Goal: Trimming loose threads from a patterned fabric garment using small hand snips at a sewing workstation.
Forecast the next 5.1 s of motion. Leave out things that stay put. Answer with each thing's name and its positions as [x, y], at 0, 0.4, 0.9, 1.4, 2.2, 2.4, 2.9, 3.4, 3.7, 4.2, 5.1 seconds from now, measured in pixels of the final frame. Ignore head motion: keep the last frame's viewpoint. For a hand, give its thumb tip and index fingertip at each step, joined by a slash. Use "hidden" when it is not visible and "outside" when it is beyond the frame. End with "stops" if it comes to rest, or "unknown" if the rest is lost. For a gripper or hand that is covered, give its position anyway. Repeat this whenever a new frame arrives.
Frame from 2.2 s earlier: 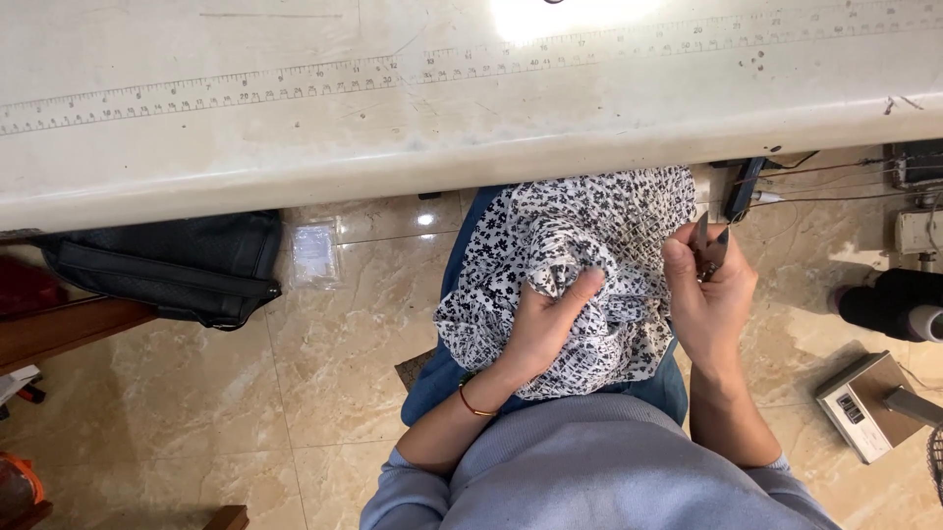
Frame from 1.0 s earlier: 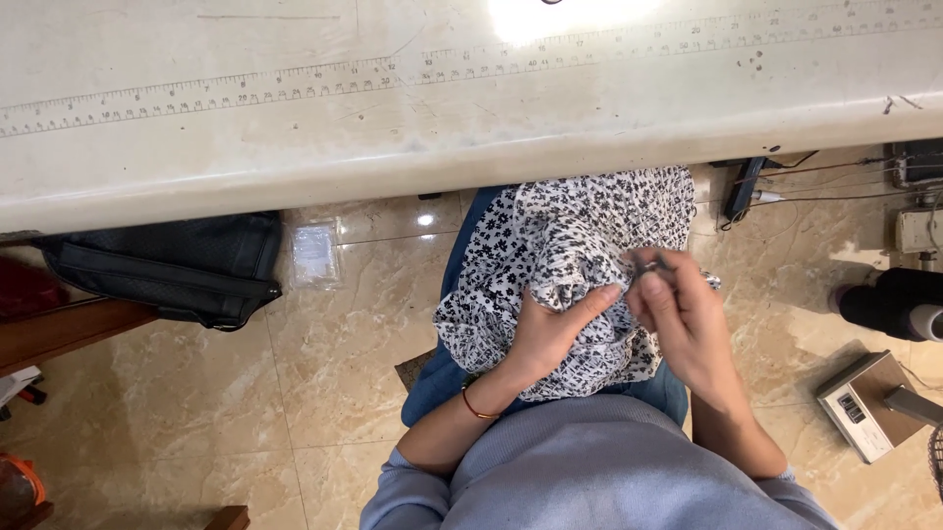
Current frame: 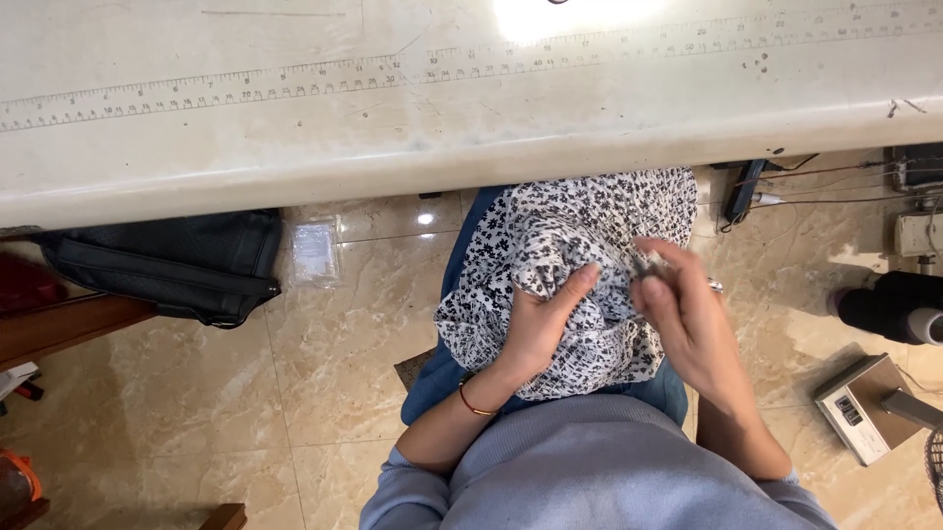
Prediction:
small metal thread snips: [651, 268] [635, 283] [667, 270] [722, 247] [634, 276] [654, 261] [620, 279] [618, 279] [621, 276] [633, 265] [788, 241]
left hand: [594, 283]/[582, 251] [587, 287]/[576, 260] [599, 279]/[585, 241] [596, 293]/[582, 260] [588, 279]/[579, 250] [586, 279]/[577, 252] [581, 282]/[570, 254] [584, 288]/[580, 267] [583, 284]/[578, 263] [599, 279]/[586, 245] [585, 276]/[558, 328]
right hand: [655, 282]/[644, 238] [633, 293]/[611, 257] [643, 273]/[636, 250] [692, 231]/[687, 239] [636, 283]/[613, 254] [659, 270]/[640, 240] [623, 292]/[601, 254] [615, 287]/[591, 249] [618, 284]/[595, 258] [632, 271]/[617, 288] [762, 215]/[749, 230]

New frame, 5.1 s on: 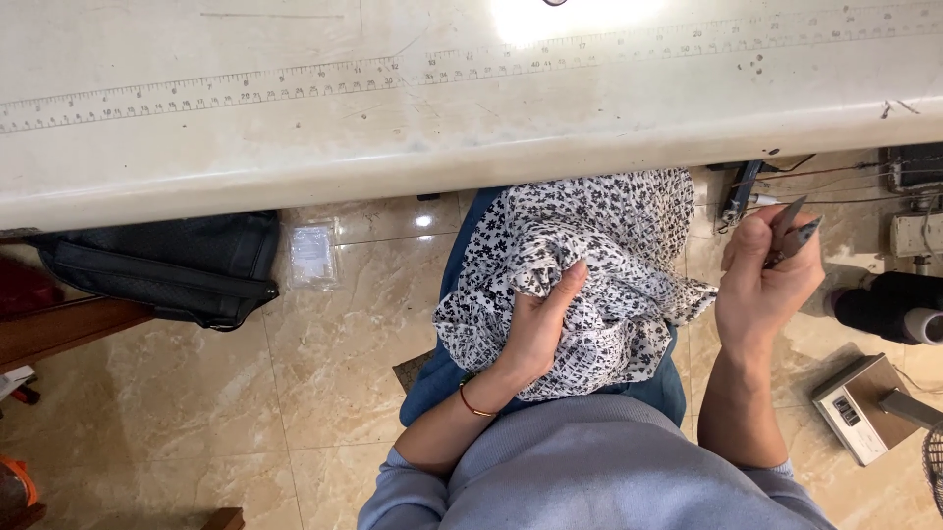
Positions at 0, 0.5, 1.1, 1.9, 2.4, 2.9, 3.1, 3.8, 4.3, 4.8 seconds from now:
small metal thread snips: [784, 240] [745, 246] [623, 285] [627, 273] [632, 271] [641, 259] [649, 267] [717, 226] [637, 278] [636, 272]
left hand: [583, 276]/[557, 328] [593, 287]/[594, 291] [583, 280]/[572, 256] [586, 286]/[568, 259] [582, 293]/[567, 266] [600, 279]/[587, 246] [598, 281]/[583, 270] [591, 281]/[556, 333] [584, 292]/[570, 267] [587, 296]/[574, 270]
right hand: [759, 215]/[745, 230] [712, 228]/[710, 239] [618, 301]/[600, 259] [625, 279]/[606, 250] [622, 273]/[609, 254] [640, 262]/[622, 259] [630, 267]/[632, 244] [707, 229]/[710, 198] [631, 289]/[613, 254] [636, 281]/[617, 254]

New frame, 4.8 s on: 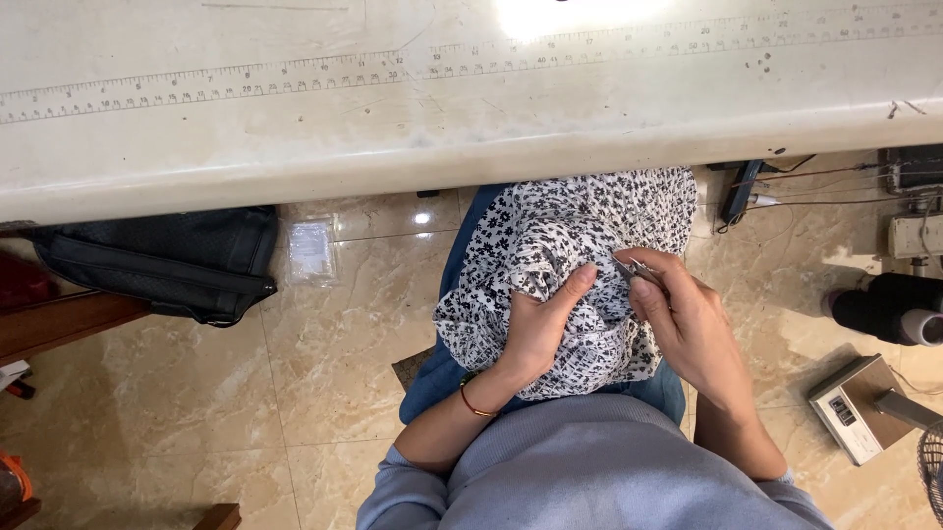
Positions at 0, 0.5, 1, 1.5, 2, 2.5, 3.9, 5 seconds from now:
small metal thread snips: [639, 272] [657, 279] [695, 256] [637, 282] [652, 274] [681, 284] [631, 287] [704, 270]
left hand: [588, 295]/[576, 269] [595, 295]/[583, 269] [600, 281]/[586, 255] [596, 281]/[585, 259] [608, 286]/[589, 334] [602, 288]/[599, 296] [598, 299]/[590, 272] [593, 286]/[561, 318]
right hand: [639, 281]/[621, 254] [609, 275]/[622, 262] [671, 240]/[667, 247] [638, 292]/[616, 256] [659, 264]/[625, 270] [646, 252]/[647, 261] [635, 300]/[612, 265] [673, 248]/[683, 257]

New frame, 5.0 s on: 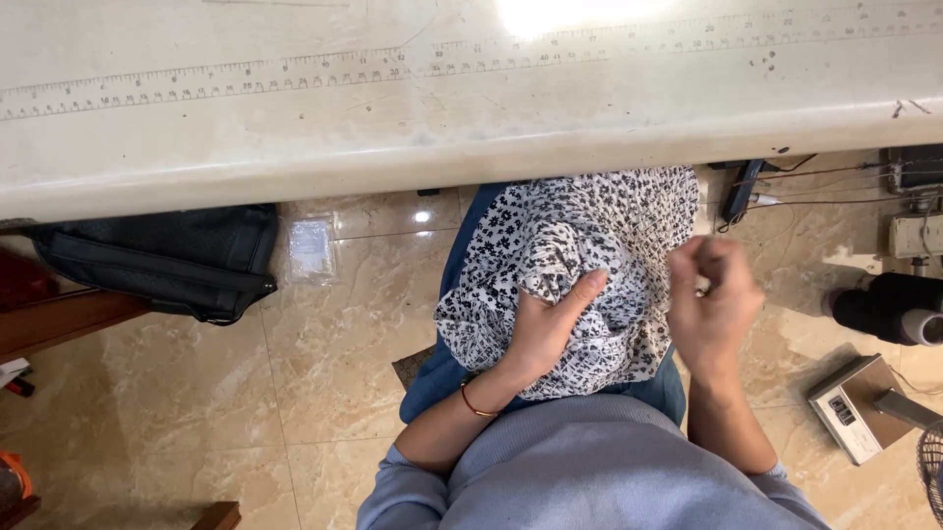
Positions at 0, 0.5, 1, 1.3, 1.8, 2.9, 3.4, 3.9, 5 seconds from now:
small metal thread snips: [707, 268] [667, 284] [709, 255] [701, 264] [708, 314] [606, 277] [613, 271] [643, 281] [618, 280]
left hand: [595, 284]/[564, 316] [585, 280]/[555, 318] [536, 276]/[562, 303] [517, 275]/[585, 296] [573, 339]/[544, 294] [567, 276]/[551, 248] [586, 277]/[568, 238] [581, 276]/[568, 243] [579, 274]/[562, 242]
right hand: [676, 246]/[686, 255] [625, 266]/[634, 263] [678, 235]/[669, 253] [668, 244]/[661, 262] [656, 291]/[653, 313] [604, 292]/[585, 254] [614, 278]/[596, 260] [603, 264]/[607, 259] [619, 290]/[597, 257]

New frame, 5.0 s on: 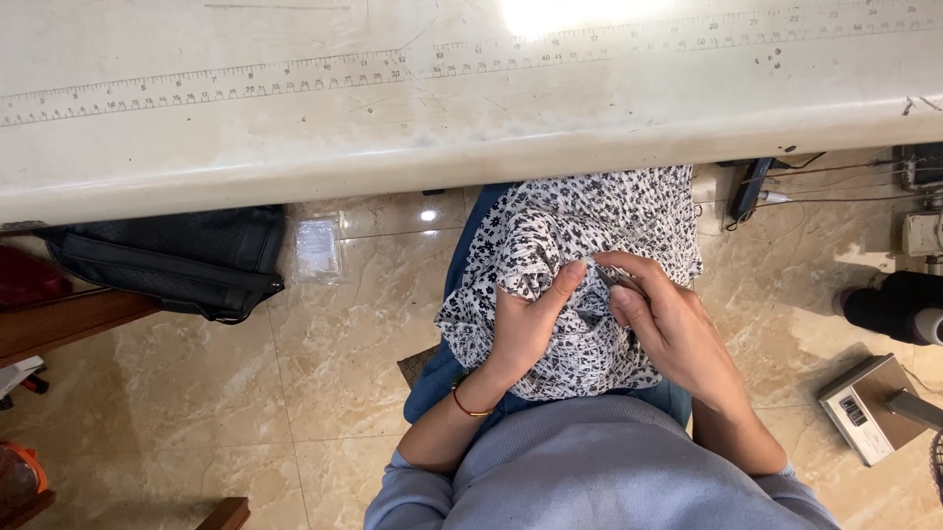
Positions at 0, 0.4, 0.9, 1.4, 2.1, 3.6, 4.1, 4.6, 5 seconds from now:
small metal thread snips: [620, 281] [620, 275] [657, 276] [709, 244] [630, 287] [692, 245] [636, 288] [685, 275] [656, 277]
left hand: [582, 275]/[565, 243] [600, 289]/[587, 260] [609, 289]/[602, 293] [597, 286]/[591, 275] [587, 290]/[581, 265] [591, 286]/[583, 255] [588, 287]/[581, 260] [618, 305]/[614, 271] [593, 278]/[571, 328]
right hand: [622, 292]/[599, 258] [620, 284]/[603, 267] [616, 271]/[618, 254] [679, 227]/[673, 241] [628, 302]/[607, 262] [667, 243]/[666, 235] [632, 298]/[612, 258] [703, 245]/[662, 227] [619, 279]/[620, 260]

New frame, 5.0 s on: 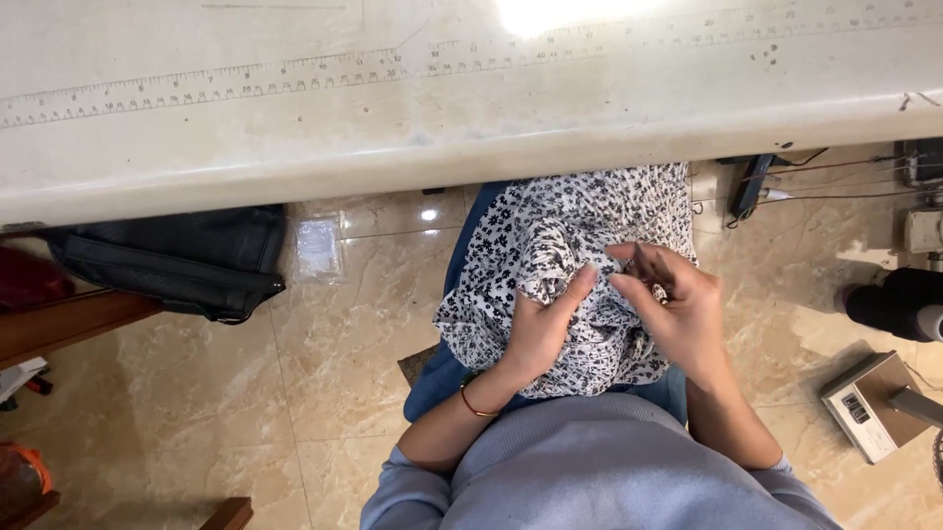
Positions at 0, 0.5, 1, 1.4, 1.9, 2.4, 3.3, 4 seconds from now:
small metal thread snips: [654, 275] [761, 228] [721, 248] [705, 247] [647, 292] [631, 287] [657, 288] [653, 290]
left hand: [592, 276]/[569, 326] [586, 274]/[560, 311] [592, 278]/[595, 285] [594, 277]/[592, 279] [595, 273]/[587, 273] [596, 278]/[583, 262] [599, 283]/[595, 282] [597, 276]/[596, 275]
right hand: [617, 277]/[619, 258] [727, 204]/[721, 227] [699, 229]/[689, 249] [711, 218]/[692, 242] [645, 298]/[630, 248] [625, 295]/[611, 257] [619, 269]/[622, 257] [649, 295]/[633, 250]

